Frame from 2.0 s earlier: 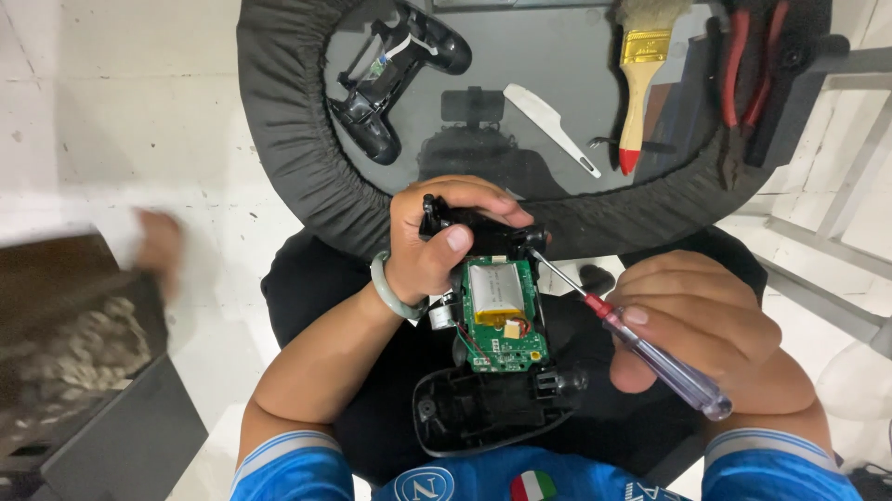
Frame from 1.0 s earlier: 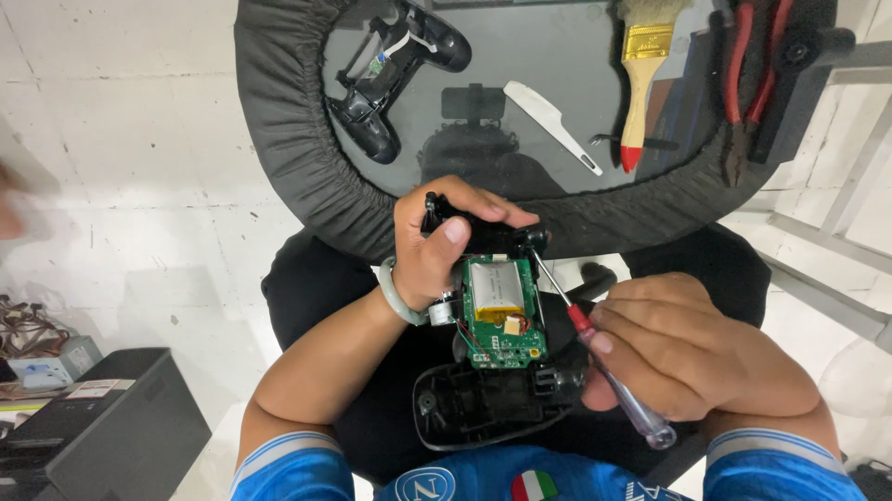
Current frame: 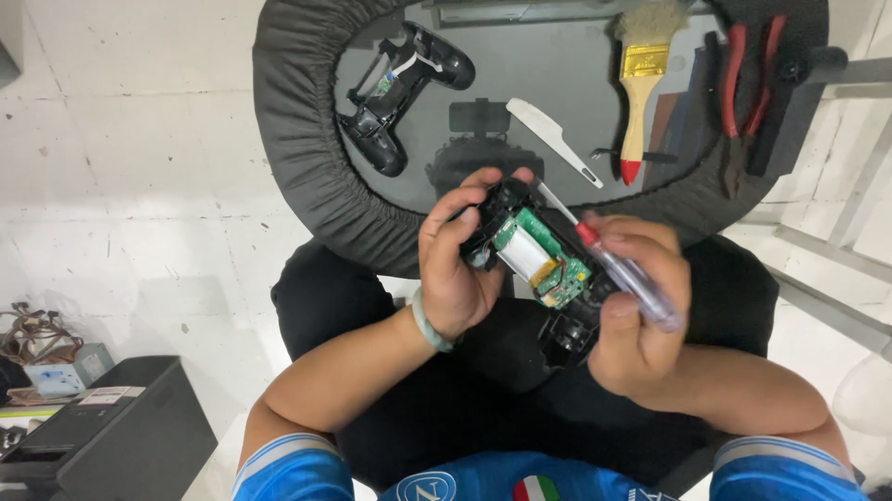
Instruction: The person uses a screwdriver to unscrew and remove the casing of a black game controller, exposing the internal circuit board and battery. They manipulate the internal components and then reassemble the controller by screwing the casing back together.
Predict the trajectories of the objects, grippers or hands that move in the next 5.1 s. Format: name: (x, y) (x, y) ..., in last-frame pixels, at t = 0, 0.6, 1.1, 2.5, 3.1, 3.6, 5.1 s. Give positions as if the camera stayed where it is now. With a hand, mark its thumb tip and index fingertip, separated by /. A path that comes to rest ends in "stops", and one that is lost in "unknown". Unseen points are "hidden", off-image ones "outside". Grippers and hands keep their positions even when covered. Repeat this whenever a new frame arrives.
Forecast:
opened black game controller with green circuit board: (541, 267) (605, 319) (596, 347) (582, 355) (590, 355) (581, 353) (571, 361)
screwdriver with clear and red handle: (608, 256) (688, 296) (693, 324) (655, 344) (662, 332) (647, 328) (642, 332)
left hand: (475, 215)/(484, 202) (540, 268)/(576, 220) (525, 266)/(550, 255) (526, 257)/(555, 263) (542, 253)/(582, 259) (537, 243)/(563, 262) (516, 260)/(524, 267)
right hand: (622, 299)/(612, 243) (752, 321)/(687, 279) (727, 357)/(676, 301) (667, 394)/(624, 330) (687, 373)/(635, 320) (672, 371)/(624, 322) (675, 369)/(622, 328)

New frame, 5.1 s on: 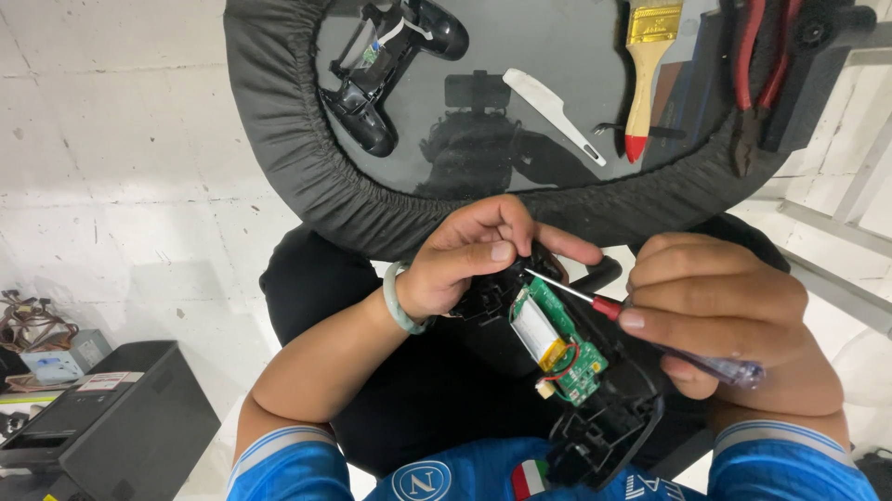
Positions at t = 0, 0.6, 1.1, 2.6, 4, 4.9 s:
opened black game controller with green circuit board: (569, 355) (560, 362) (562, 348) (550, 240) (557, 226) (556, 155)
screwdriver with clear and red handle: (644, 324) (637, 341) (627, 350) (640, 317) (649, 181) (636, 148)
left hand: (511, 248)/(520, 256) (507, 262)/(508, 254) (505, 299)/(507, 266) (542, 275)/(526, 241) (513, 230)/(490, 213) (505, 137)/(501, 123)
right hand: (678, 364)/(623, 319) (677, 381)/(621, 344) (610, 370)/(623, 367) (611, 338)/(613, 313) (692, 183)/(643, 173) (565, 180)/(616, 164)

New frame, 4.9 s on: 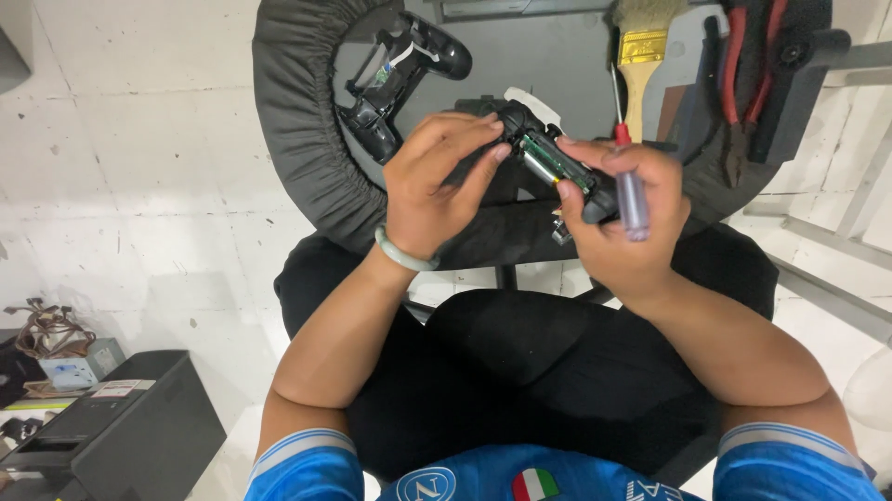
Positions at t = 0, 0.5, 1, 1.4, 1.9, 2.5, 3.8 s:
opened black game controller with green circuit board: (551, 160) (542, 163) (529, 146) (526, 146) (608, 97) (564, 105) (528, 132)
screwdriver with clear and red handle: (624, 153) (608, 172) (565, 191) (563, 194) (694, 91) (648, 71) (580, 106)
small black controller button: hidden hidden (485, 134) (484, 134) (479, 144) (479, 113) hidden
left hand: (504, 145)/(499, 131) (506, 142)/(491, 125) (491, 142)/(481, 115) (482, 141)/(477, 123) (473, 162)/(463, 151) (479, 124)/(470, 112) (494, 134)/(471, 130)
right hand: (560, 184)/(605, 167) (547, 181)/(575, 182) (533, 187)/(539, 205) (533, 194)/(537, 207) (620, 119)/(673, 109) (590, 103)/(635, 76) (553, 110)/(562, 91)

